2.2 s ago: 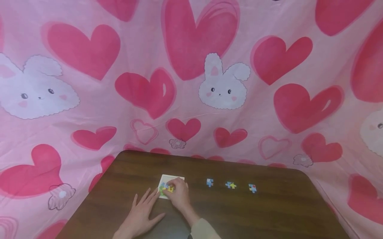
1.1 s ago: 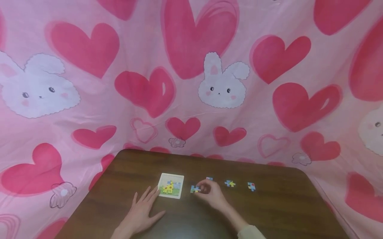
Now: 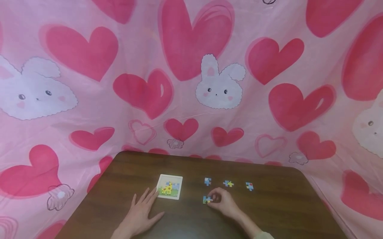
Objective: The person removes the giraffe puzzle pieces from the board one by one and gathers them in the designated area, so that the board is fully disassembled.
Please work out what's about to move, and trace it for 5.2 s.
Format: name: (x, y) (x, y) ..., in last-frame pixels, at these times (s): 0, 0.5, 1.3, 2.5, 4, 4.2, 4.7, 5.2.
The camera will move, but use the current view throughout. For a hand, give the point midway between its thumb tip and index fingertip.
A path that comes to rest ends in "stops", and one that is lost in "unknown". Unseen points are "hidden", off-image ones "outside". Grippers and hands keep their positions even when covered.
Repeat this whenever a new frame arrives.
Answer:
yellow and blue giraffe neck puzzle piece: (169, 187) (169, 187) (169, 187) (169, 186) (169, 185) (169, 185) (173, 184) (196, 185)
right hand: (208, 204) (194, 195) (170, 187) (169, 188) (167, 188) (166, 189) (171, 188) (194, 188)

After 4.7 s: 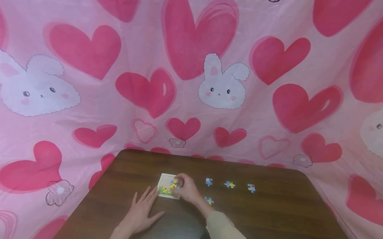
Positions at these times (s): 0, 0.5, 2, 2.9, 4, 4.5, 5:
yellow and blue giraffe neck puzzle piece: (174, 184) (197, 185) hidden (230, 205) stops
right hand: (172, 187) (195, 188) (214, 196) (178, 190) (175, 191) stops

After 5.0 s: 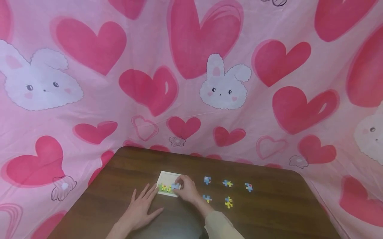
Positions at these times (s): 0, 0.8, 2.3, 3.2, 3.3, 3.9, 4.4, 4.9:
light blue puzzle piece: (176, 187) (180, 185) (248, 202) (251, 208) stops
right hand: (173, 189) (178, 189) (249, 205) (252, 213) (252, 213) (228, 200) (178, 195) (160, 193)

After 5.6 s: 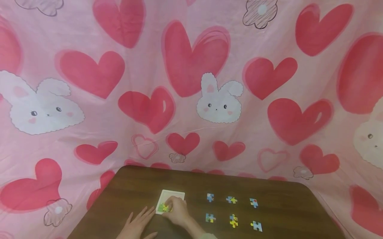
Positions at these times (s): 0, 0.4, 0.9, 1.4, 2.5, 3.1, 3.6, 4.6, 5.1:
green corner puzzle piece with yellow tab: (161, 208) (161, 207) (161, 207) (161, 206) (165, 203) (168, 203) (199, 226) outside outside
right hand: (162, 212) (161, 211) (161, 211) (160, 211) (164, 206) (167, 208) (199, 231) outside outside

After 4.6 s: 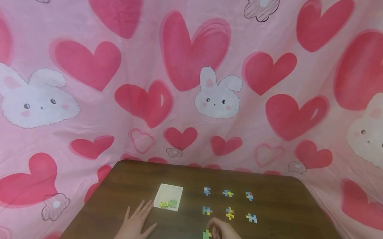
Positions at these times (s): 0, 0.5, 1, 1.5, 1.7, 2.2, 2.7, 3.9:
right hand: (208, 238) (208, 238) (191, 221) (167, 207) (164, 204) (164, 208) stops

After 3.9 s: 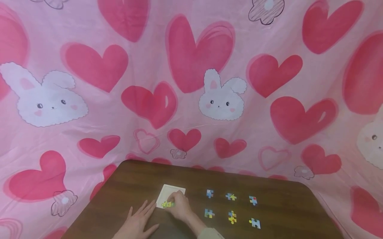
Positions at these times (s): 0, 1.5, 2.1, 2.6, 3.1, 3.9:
yellow and green giraffe legs puzzle piece: (168, 204) (165, 210) (197, 221) outside outside hidden
right hand: (165, 209) (166, 216) (198, 229) outside outside (177, 208)

